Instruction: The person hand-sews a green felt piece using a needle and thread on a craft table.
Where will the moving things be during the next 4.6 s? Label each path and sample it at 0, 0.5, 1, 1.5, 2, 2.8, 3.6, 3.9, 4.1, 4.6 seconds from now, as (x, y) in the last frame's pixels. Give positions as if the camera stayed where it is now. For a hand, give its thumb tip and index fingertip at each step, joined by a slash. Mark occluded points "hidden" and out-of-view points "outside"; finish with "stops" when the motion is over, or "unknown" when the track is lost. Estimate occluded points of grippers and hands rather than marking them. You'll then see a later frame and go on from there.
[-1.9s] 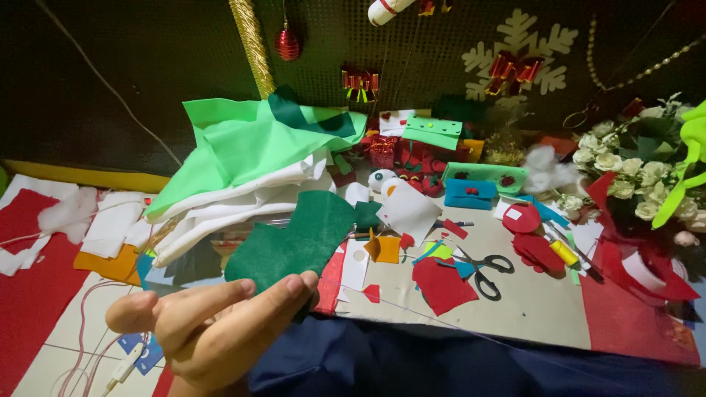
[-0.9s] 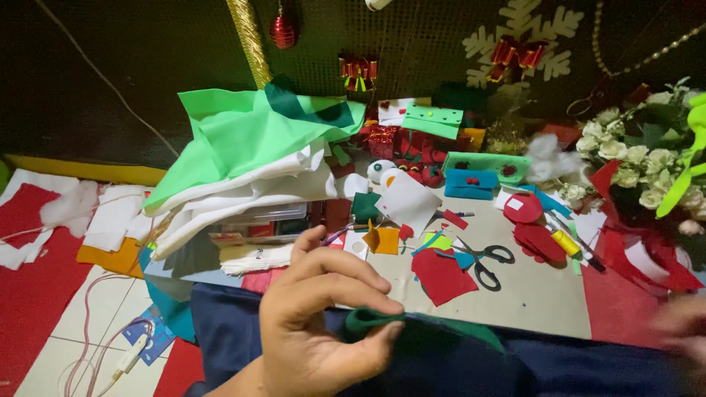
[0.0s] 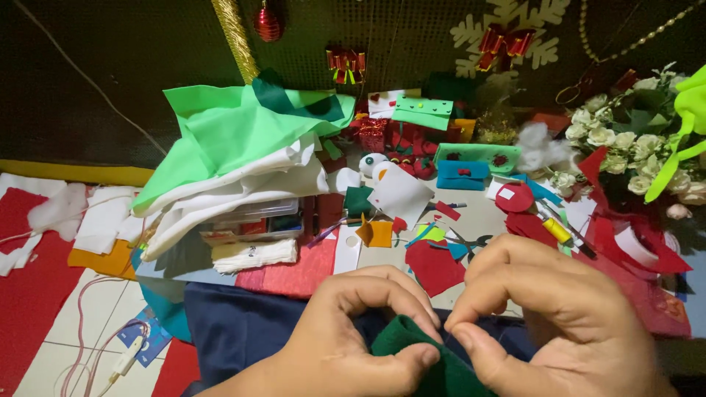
dark green felt piece: (425, 358) (417, 358) (414, 356) (292, 307) (427, 361) (440, 362) (411, 355) (401, 360) stops
needle with purple thread: (446, 329) (445, 334) (466, 279) (478, 246) (467, 273) (467, 315) (453, 329) (449, 345) (450, 347) (450, 352)
left hand: (421, 357)/(422, 344) (420, 351)/(418, 337) (402, 331)/(398, 329) (243, 251)/(263, 248) (432, 350)/(431, 338) (438, 348)/(437, 341) (420, 367)/(421, 356) (420, 383)/(419, 371) stops
right hand: (467, 350)/(463, 340) (466, 364)/(461, 346) (473, 359)/(455, 310) (518, 236)/(502, 203) (491, 310)/(487, 241) (480, 331)/(455, 281) (469, 370)/(460, 341) (469, 374)/(465, 361) (460, 361)/(466, 359) (458, 365)/(463, 360)

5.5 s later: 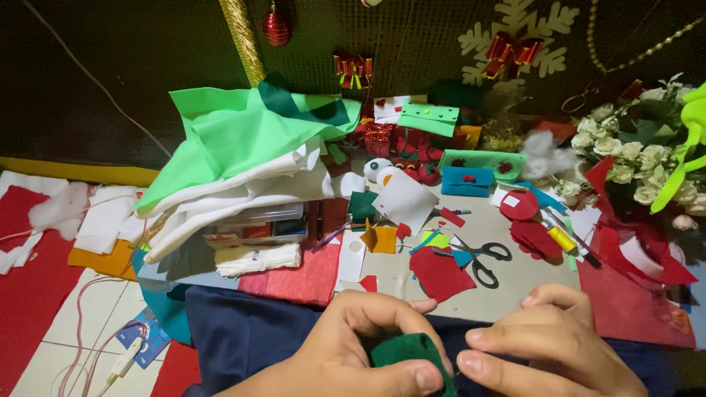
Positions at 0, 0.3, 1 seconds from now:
dark green felt piece: (410, 357) (409, 353) (429, 359)
needle with purple thread: (456, 369) (453, 370) (450, 337)
left hand: (426, 380)/(425, 369) (425, 378)/(424, 367) (427, 362)/(417, 354)
right hand: (478, 383)/(467, 366) (470, 380)/(461, 365) (460, 364)/(465, 338)

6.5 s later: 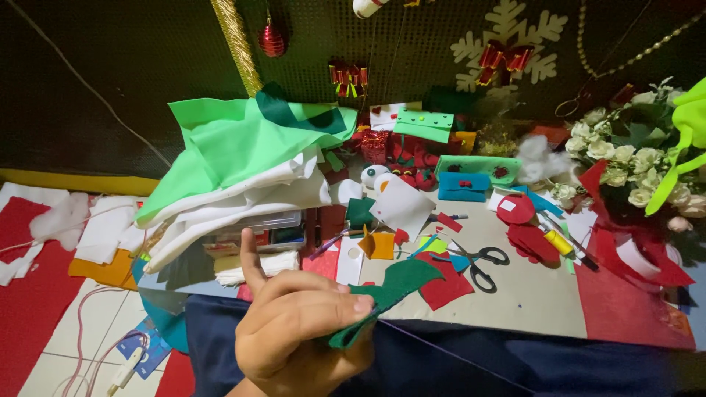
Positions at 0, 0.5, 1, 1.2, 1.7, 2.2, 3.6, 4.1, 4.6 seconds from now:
dark green felt piece: (386, 296) (386, 295) (441, 352) (432, 332) (427, 335) (423, 335) (414, 318) (393, 309) (415, 329)
needle with purple thread: hidden hidden hidden (470, 327) (460, 325) (454, 326) hidden hidden (445, 320)
left hand: (376, 313)/(366, 308) (373, 309)/(366, 306) (414, 336)/(411, 324) (428, 342)/(430, 328) (433, 347)/(434, 333) (433, 346)/(432, 331) (413, 316)/(410, 303) (398, 318)/(395, 299) (385, 312)/(381, 299)

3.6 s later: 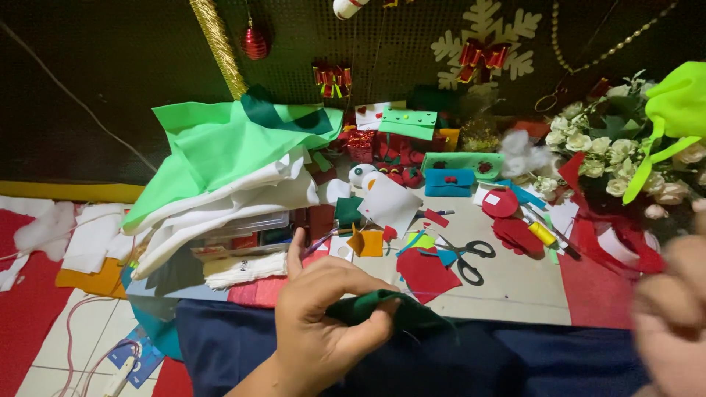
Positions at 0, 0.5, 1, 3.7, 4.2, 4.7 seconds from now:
dark green felt piece: (392, 315) (370, 307) (392, 326) (298, 268) (296, 268) (345, 287)
left hand: (391, 313)/(388, 301) (377, 316)/(371, 297) (363, 311)/(358, 298) (301, 298)/(305, 286) (299, 294)/(310, 297) (340, 347)/(360, 306)

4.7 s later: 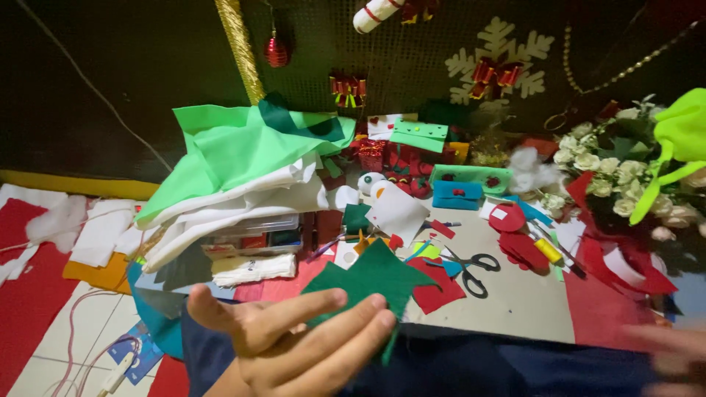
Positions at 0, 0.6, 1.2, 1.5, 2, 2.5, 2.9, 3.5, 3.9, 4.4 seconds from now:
dark green felt piece: (370, 289) (407, 312) (406, 311) (409, 311) (413, 319) (424, 354) (436, 353) (440, 368) (428, 365) (444, 376)
needle with purple thread: hidden (447, 355) (461, 362) (468, 363) (469, 370) (479, 353) (454, 338) (459, 350) (454, 346) (466, 385)
left hand: (363, 347)/(383, 308) (424, 368)/(437, 340) (421, 362)/(438, 339) (433, 368)/(443, 342) (430, 360)/(447, 338) (440, 361)/(443, 342) (432, 357)/(432, 342) (433, 346)/(436, 344) (424, 343)/(414, 340) (430, 364)/(424, 355)
right hand: (596, 386)/(579, 339) (459, 386)/(468, 371) (488, 393)/(495, 377) (499, 383)/(510, 375) outside (506, 372)/(519, 360) (466, 375)/(474, 340) (466, 375)/(475, 352) (460, 375)/(471, 357) (510, 381)/(513, 374)

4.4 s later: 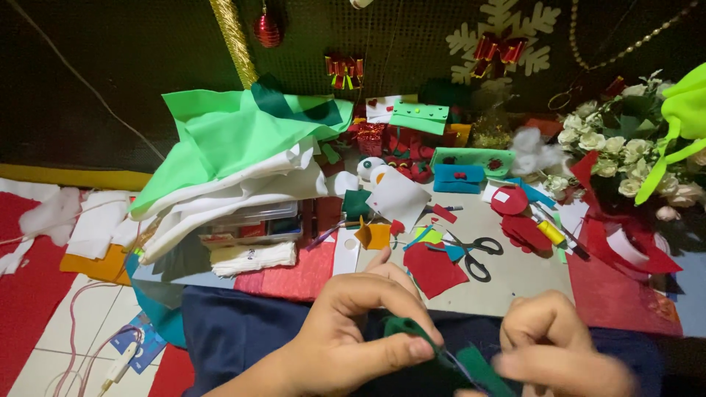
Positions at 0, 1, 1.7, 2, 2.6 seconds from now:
dark green felt piece: (441, 364) (414, 356) (413, 354) (416, 357) (419, 361)
left hand: (426, 352)/(420, 343) (426, 374)/(425, 367) (425, 371)/(421, 363) (425, 373)/(416, 364) (423, 365)/(417, 356)
right hand: (507, 365)/(511, 358) (477, 384)/(468, 356) (472, 382)/(462, 352) (473, 395)/(459, 353) (470, 379)/(459, 347)

